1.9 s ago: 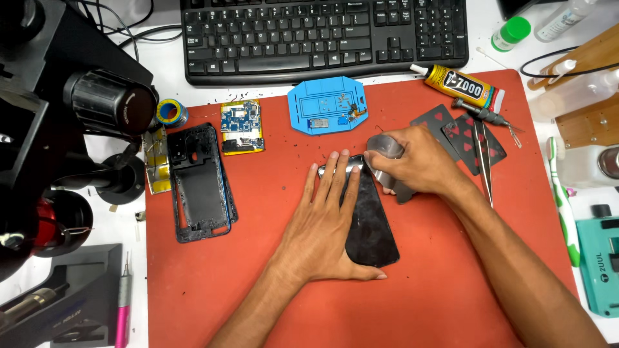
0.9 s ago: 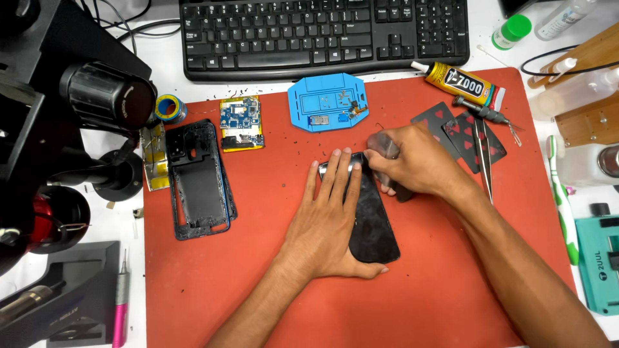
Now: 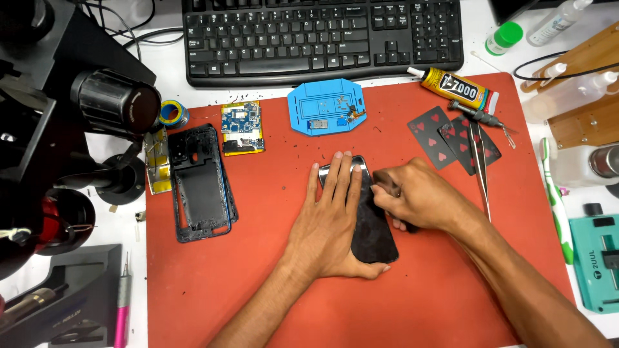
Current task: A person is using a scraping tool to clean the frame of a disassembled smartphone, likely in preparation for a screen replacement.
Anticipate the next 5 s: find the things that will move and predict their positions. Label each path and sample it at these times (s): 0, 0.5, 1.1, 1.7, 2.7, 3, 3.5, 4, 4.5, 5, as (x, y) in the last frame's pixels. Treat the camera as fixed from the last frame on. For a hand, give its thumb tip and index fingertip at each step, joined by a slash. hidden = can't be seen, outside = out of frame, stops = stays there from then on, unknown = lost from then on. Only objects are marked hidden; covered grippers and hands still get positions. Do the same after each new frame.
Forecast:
flat metal scraper tool: (390, 190) (411, 247) (401, 220) (383, 167) (393, 168) (400, 165) (386, 162) (382, 160) (397, 201) (402, 219)
right hand: (377, 192)/(396, 204) (394, 246)/(419, 266) (386, 216)/(411, 231) (366, 157)/(386, 175) (371, 151)/(387, 182) (378, 153)/(386, 169) (368, 155)/(378, 169) (368, 154)/(387, 166) (382, 202)/(403, 215) (387, 216)/(414, 232)

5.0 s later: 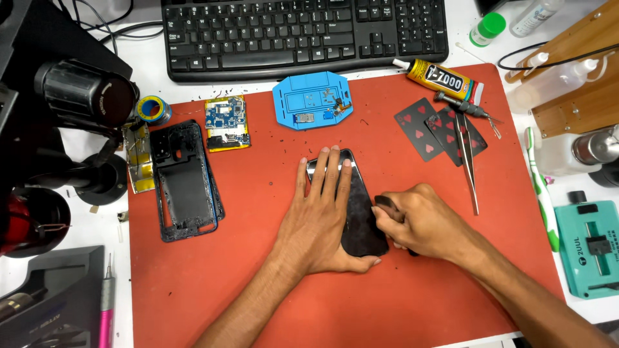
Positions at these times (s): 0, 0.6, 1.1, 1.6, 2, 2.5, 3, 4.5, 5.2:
flat metal scraper tool: (392, 213) (370, 161) (400, 234) (370, 160) (404, 245) (368, 155) (402, 245) (380, 166) (403, 157)
left hand: (380, 259)/(347, 163) (379, 260)/(346, 160) (379, 260)/(346, 161) (379, 261)/(346, 160) (380, 261)/(346, 163) (380, 261)/(346, 162) (378, 261)/(347, 163) (381, 263)/(348, 163) (379, 258)/(386, 218)
right hand: (377, 210)/(403, 226) (357, 155)/(376, 172) (382, 229)/(413, 245) (356, 151)/(380, 164) (386, 239)/(414, 258) (352, 144)/(370, 166) (385, 240)/(415, 257) (356, 151)/(379, 174) (382, 133)/(384, 148)

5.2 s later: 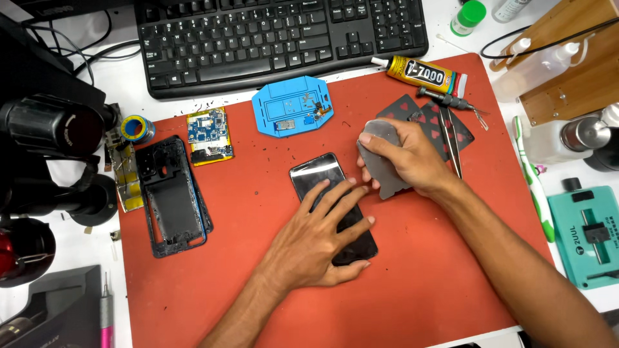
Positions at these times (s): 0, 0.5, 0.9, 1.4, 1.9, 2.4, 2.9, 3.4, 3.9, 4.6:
flat metal scraper tool: (384, 159) (382, 159) (381, 159) (385, 153) (376, 158) (374, 156) (373, 149) (373, 142) (370, 153) (363, 172)
left hand: (367, 262)/(372, 221) (364, 255)/(354, 222) (335, 198)/(312, 152) (372, 252)/(369, 214) (325, 185)/(302, 152) (337, 194)/(318, 142) (321, 169)/(320, 152) (318, 150)/(321, 146) (322, 144)/(310, 161) (327, 169)/(338, 169)
right hand: (361, 137)/(365, 151) (356, 140)/(361, 151) (356, 141)/(360, 153) (372, 120)/(363, 133) (356, 156)/(360, 158) (358, 156)/(359, 157) (353, 145)/(352, 147) (354, 143)/(352, 144) (350, 151)/(348, 153) (347, 168)/(350, 165)

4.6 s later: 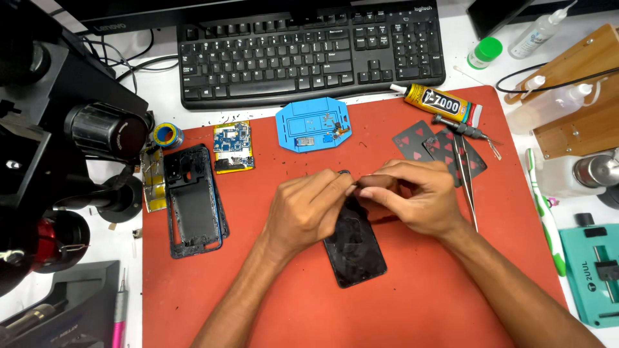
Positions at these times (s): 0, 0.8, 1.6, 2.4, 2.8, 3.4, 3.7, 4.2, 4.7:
left hand: (345, 185)/(355, 186) (325, 175)/(325, 178) (350, 192)/(348, 193) (328, 177)/(329, 180) (346, 182)/(348, 178) (340, 176)/(347, 173) (335, 170)/(344, 168) (344, 177)/(349, 179) (344, 177)/(349, 182)

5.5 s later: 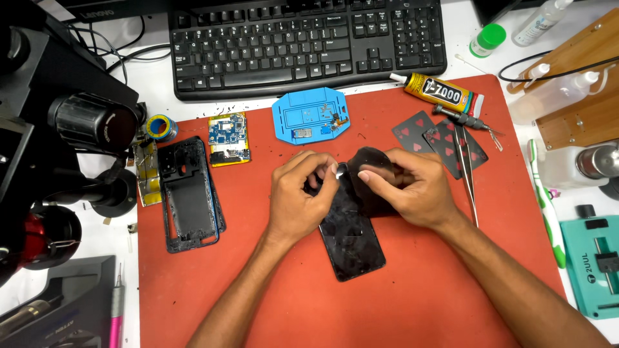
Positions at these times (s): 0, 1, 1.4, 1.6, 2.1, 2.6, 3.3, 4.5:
flat metal scraper tool: (372, 181) (385, 163) (392, 158) (389, 161) (383, 161) (379, 169) (370, 168) (368, 181)
left hand: (332, 167)/(336, 169) (333, 182)/(333, 162) (327, 174)/(326, 153) (334, 178)/(338, 164) (373, 264)/(341, 180) (377, 284)/(340, 176) (376, 282)/(341, 175) (374, 276)/(342, 177)
right hand: (371, 172)/(376, 170) (368, 159)/(366, 157) (373, 150)/(371, 147) (369, 154)/(367, 149) (364, 155)/(364, 150) (354, 160)/(372, 173) (351, 163)/(376, 173) (355, 177)/(377, 187)

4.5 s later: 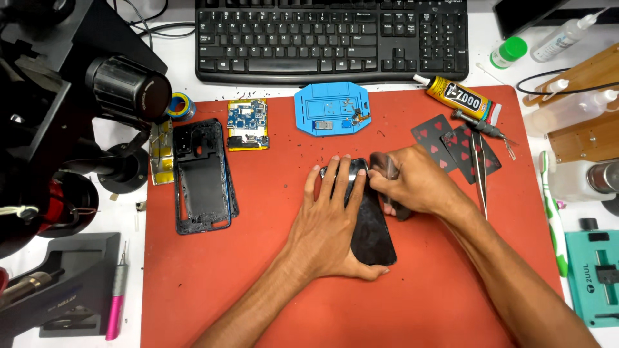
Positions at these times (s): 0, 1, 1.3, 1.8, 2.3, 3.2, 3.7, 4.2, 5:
flat metal scraper tool: (387, 178) (422, 254) (403, 181) (387, 166) (391, 192) (430, 243) (385, 167) (385, 167) (411, 251)
right hand: (373, 173)/(396, 184) (405, 247)/(427, 272) (384, 169)/(397, 188) (371, 161)/(386, 176) (378, 190)/(397, 206) (413, 235)/(420, 254) (369, 162)/(383, 179) (370, 162)/(388, 177) (391, 247)/(415, 269)

